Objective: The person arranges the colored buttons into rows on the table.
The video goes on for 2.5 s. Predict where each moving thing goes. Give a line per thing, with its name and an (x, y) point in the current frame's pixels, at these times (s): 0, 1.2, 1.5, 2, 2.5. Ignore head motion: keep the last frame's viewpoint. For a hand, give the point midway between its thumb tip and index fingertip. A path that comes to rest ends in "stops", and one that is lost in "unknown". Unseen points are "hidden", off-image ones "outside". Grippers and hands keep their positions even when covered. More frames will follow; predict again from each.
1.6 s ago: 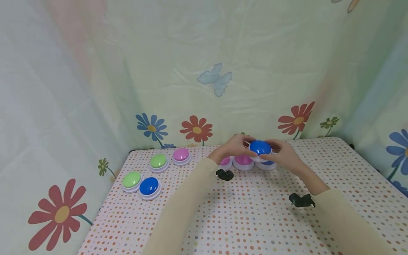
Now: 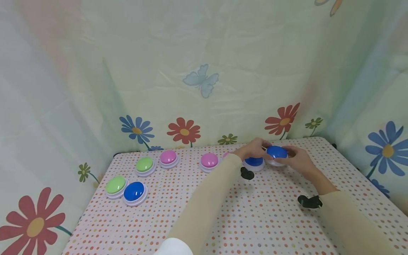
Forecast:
left hand: (282, 153) (281, 156) (282, 157) (279, 153) (255, 142)
right hand: (287, 152) (288, 156) (287, 157) (288, 156) (273, 142)

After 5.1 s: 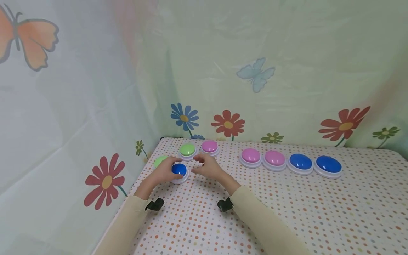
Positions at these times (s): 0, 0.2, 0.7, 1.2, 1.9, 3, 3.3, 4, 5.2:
blue button with white base: (179, 171) (178, 172) (181, 174) (182, 174) (191, 174) (228, 174) (235, 174) (246, 173) (251, 174)
left hand: (191, 168) (189, 170) (188, 173) (189, 174) (198, 173) (236, 173) (241, 173) (254, 173) (258, 173)
right hand: (202, 163) (200, 166) (194, 172) (193, 173) (202, 173) (240, 174) (246, 174) (257, 172) (263, 173)

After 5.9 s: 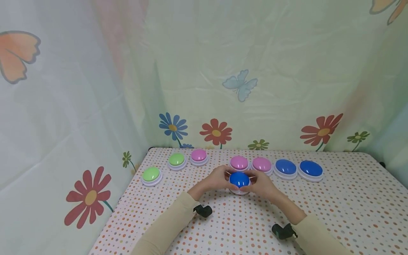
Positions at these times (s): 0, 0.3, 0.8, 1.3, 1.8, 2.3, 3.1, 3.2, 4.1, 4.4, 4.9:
left hand: (247, 180) (247, 181) (247, 181) (247, 181) (247, 180) (233, 170) (209, 150) (208, 150) (204, 153) stops
right hand: (251, 179) (251, 180) (251, 181) (251, 181) (252, 181) (247, 169) (218, 152) (217, 152) (211, 154) stops

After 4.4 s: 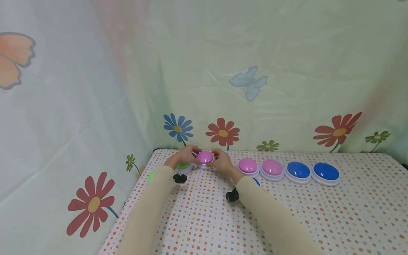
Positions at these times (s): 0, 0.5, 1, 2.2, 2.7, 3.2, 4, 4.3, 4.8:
pink button with white base: (205, 158) (205, 158) (205, 158) (218, 157) (230, 161) (246, 167) (268, 178) (273, 180) (278, 184)
left hand: (212, 157) (211, 158) (211, 158) (223, 156) (235, 160) (250, 166) (271, 176) (276, 179) (281, 183)
right hand: (219, 157) (217, 157) (217, 158) (228, 156) (240, 160) (256, 166) (278, 174) (283, 178) (289, 182)

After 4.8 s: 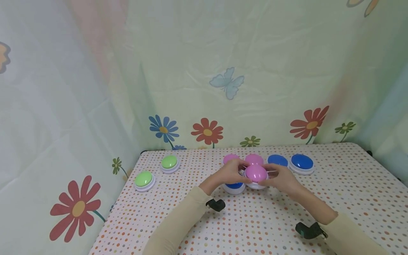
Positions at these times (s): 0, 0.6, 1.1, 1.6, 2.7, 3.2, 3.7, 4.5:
left hand: (261, 175) (263, 178) (263, 180) (263, 181) (238, 165) (212, 162) (192, 157) (175, 155)
right hand: (269, 173) (270, 178) (271, 180) (271, 181) (242, 163) (222, 162) (209, 160) (192, 158)

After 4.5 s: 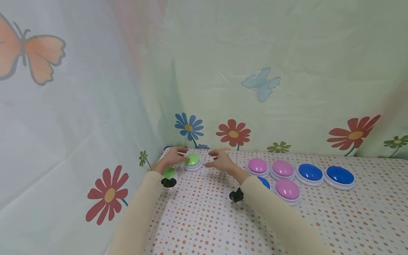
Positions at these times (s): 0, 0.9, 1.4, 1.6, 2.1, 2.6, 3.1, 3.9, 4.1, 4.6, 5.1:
green button with white base: (193, 161) (192, 161) (195, 159) (198, 156) (209, 152) (227, 154) (251, 161) (289, 176) (295, 180) (307, 186) (322, 190)
left hand: (198, 154) (198, 161) (201, 159) (204, 157) (214, 152) (232, 154) (255, 161) (292, 176) (299, 179) (311, 187) (325, 190)
right hand: (215, 159) (203, 162) (206, 159) (208, 157) (220, 152) (238, 154) (263, 161) (301, 175) (308, 180) (320, 187) (336, 191)

